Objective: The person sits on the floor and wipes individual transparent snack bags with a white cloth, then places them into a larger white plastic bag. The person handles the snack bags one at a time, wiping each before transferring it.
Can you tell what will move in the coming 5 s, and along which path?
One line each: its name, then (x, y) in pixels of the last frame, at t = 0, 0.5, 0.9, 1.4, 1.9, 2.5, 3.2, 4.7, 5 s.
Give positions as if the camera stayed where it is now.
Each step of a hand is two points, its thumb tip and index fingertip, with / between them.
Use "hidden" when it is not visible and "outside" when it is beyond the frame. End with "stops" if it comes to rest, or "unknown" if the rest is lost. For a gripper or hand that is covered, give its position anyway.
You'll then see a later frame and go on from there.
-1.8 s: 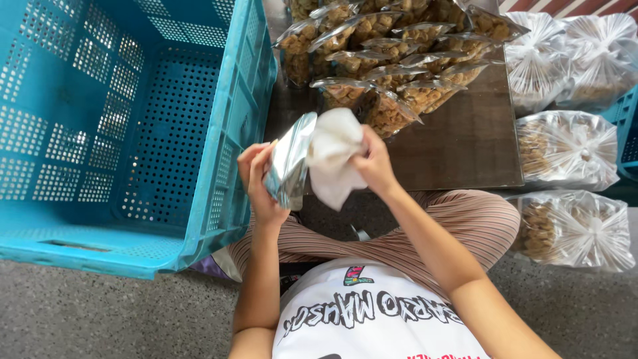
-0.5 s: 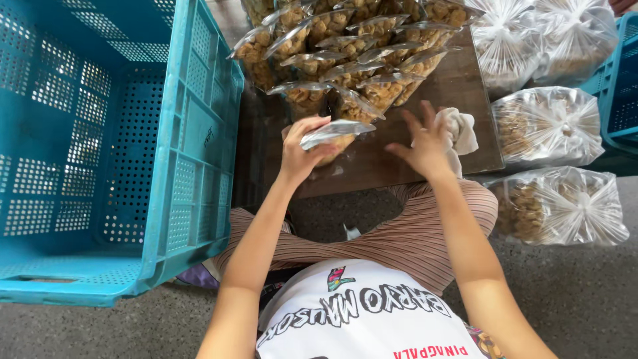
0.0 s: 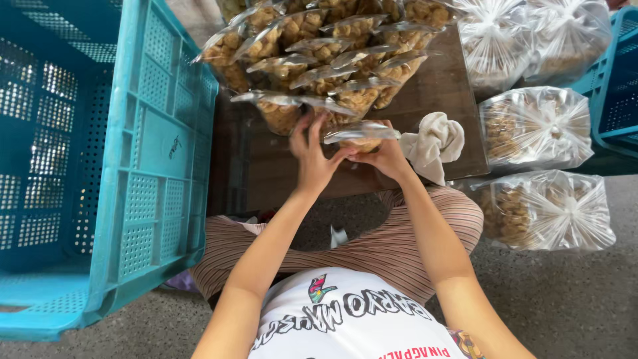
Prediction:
transparent snack pouch: (361, 140) (395, 109) (398, 92) stops
transparent snack pouch: (327, 111) (335, 110) (325, 95) (322, 99) stops
transparent snack pouch: (276, 111) (281, 93) (273, 78) (271, 89) stops
roll of white plastic bags: hidden hidden hidden hidden hidden hidden (347, 140) (404, 128) (386, 151)
large translucent white plastic bag: hidden hidden hidden hidden hidden hidden hidden (266, 171) (228, 166)
left hand: (354, 152)/(321, 117) (353, 123)/(310, 96) (345, 109)/(301, 82) (321, 121)/(294, 84) outside outside (339, 133)/(342, 122) (179, 196)/(177, 197) (308, 200)/(311, 188)
right hand: (353, 157)/(365, 125) (378, 125)/(401, 97) (380, 108)/(416, 80) (383, 105)/(440, 82) (364, 121)/(386, 100) (364, 119)/(371, 105) (356, 157)/(339, 142) (387, 145)/(391, 128) (374, 165)/(372, 151)

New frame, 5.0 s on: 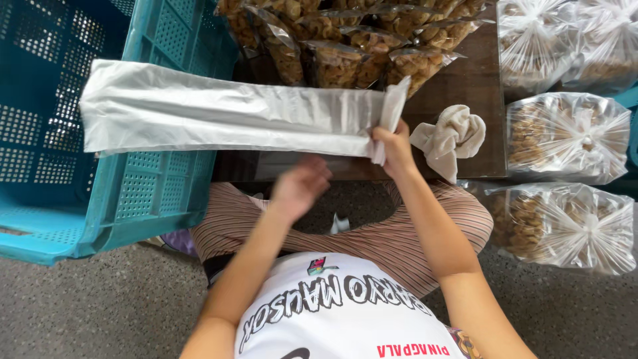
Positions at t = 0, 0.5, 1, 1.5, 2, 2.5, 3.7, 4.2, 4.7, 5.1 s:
roll of white plastic bags: (390, 120) (379, 123) (389, 123) (377, 129) (378, 120) (396, 107) (433, 37) hidden hidden hidden
large translucent white plastic bag: (224, 115) (193, 58) (188, 94) (213, 101) (208, 87) (235, 80) (258, 132) (250, 129) (257, 118) (261, 102)
left hand: (303, 159)/(308, 149) (317, 119)/(313, 126) (179, 107)/(197, 99) (335, 131)/(338, 136) (283, 108)/(287, 101) (375, 125)/(371, 105) (379, 114)/(381, 126) (378, 92)/(376, 107) (371, 81)/(374, 92) (387, 92)/(380, 41)
right hand: (375, 132)/(376, 118) (368, 127)/(372, 116) (376, 122)/(383, 111) (364, 131)/(368, 117) (369, 118)/(374, 106) (380, 99)/(385, 92) (448, 29)/outside unknown

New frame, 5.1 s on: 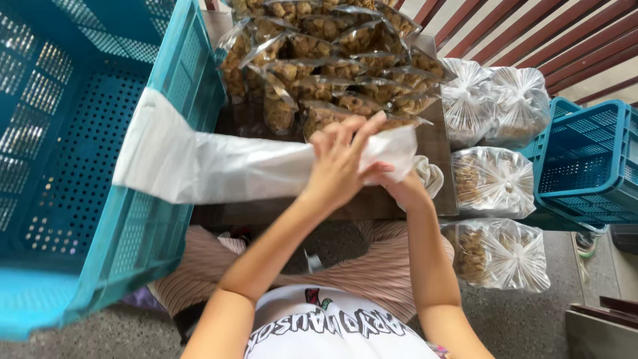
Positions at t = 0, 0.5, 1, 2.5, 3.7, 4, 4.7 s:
large translucent white plastic bag: (259, 166) (312, 213) (361, 166) (320, 136) (376, 131) (381, 128) (320, 141)
left hand: (383, 163)/(377, 122) (341, 194)/(321, 184) (361, 201)/(352, 191) (265, 185)/(238, 179) (310, 177)/(294, 154) (300, 176)/(287, 149) (280, 193)/(281, 175)
right hand: (380, 172)/(377, 157) (388, 194)/(361, 176) (359, 190)/(358, 188) (416, 161)/(417, 151) (346, 213)/(335, 193) (363, 202)/(368, 168) (410, 197)/(386, 171)

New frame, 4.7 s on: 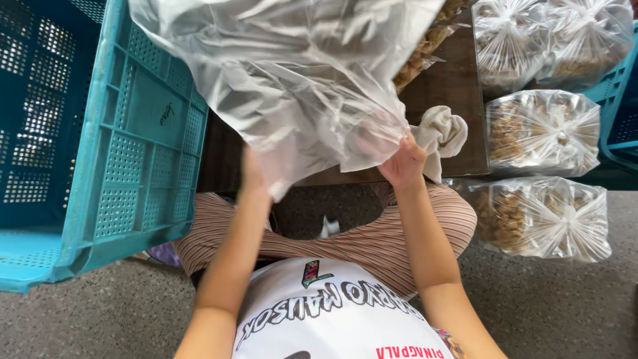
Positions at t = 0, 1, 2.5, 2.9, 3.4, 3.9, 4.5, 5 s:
large translucent white plastic bag: (304, 75) (311, 54) (297, 57) (293, 48) (300, 66) (257, 46) (338, 110) (362, 128)
left hand: (264, 135)/(268, 118) (270, 134)/(269, 129) (233, 132)/(231, 126) (326, 166)/(327, 150) (310, 118)/(310, 114) (316, 168)/(320, 132) (182, 144)/(202, 138) (227, 193)/(243, 185)
right hand: (402, 140)/(379, 111) (350, 150)/(340, 116) (402, 114)/(401, 113) (390, 123)/(396, 119) (355, 171)/(357, 160) (343, 148)/(360, 134) (504, 183)/(521, 161) (520, 163)/(529, 164)

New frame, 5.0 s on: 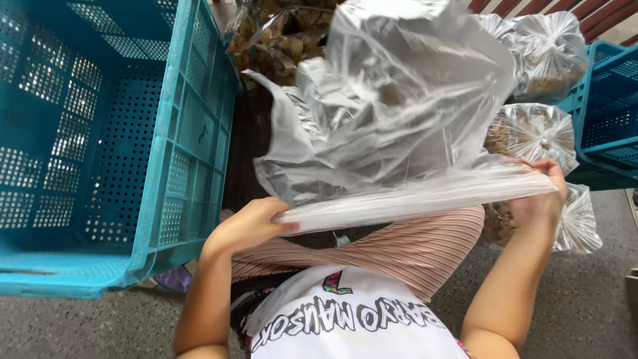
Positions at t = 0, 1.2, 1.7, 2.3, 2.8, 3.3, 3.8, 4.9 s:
large translucent white plastic bag: (394, 145) (392, 170) (392, 168) (396, 183) (362, 179) (369, 179) (379, 178) (331, 151)
left hand: (282, 210)/(291, 203) (286, 205)/(291, 194) (271, 206)/(285, 182) (270, 214)/(290, 200) (234, 160)/(258, 162) (243, 156)/(251, 144) (269, 160)/(264, 151) (264, 159)/(259, 142)
right hand: (530, 165)/(539, 165) (509, 167)/(509, 165) (505, 159)/(512, 161) (500, 176)/(517, 159) (486, 188)/(492, 168) (497, 193)/(498, 171) (491, 186)/(494, 162) (395, 163)/(397, 141)

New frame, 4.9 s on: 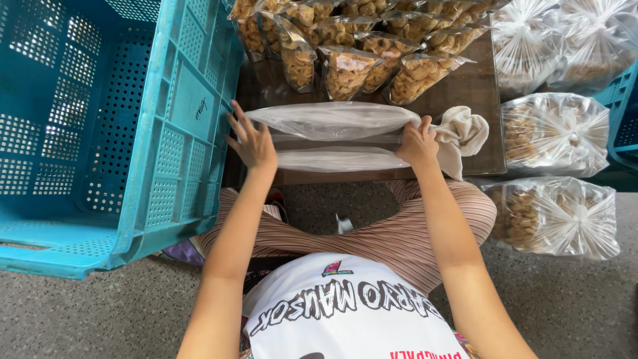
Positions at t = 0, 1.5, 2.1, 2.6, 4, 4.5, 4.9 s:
transparent snack pouch: (347, 73) (347, 73) (347, 73) (347, 73) (350, 140) (352, 132) (346, 155)
transparent snack pouch: (297, 58) (297, 58) (297, 58) (297, 58) (297, 58) (299, 50) (353, 98)
large translucent white plastic bag: (336, 136) (343, 145) (339, 139) (340, 138) (349, 138) stops
left hand: (265, 139)/(260, 120) (274, 148)/(272, 135) (319, 174)/(334, 121) (333, 161)/(327, 135) (321, 125)/(309, 102) (322, 71)/(280, 41) (336, 110)/(326, 96)
right hand: (404, 153)/(409, 129) (410, 157)/(413, 139) (363, 178)/(366, 125) (360, 123)/(378, 102) (352, 138)/(369, 149) (346, 134)/(371, 109) (339, 137)/(381, 102)

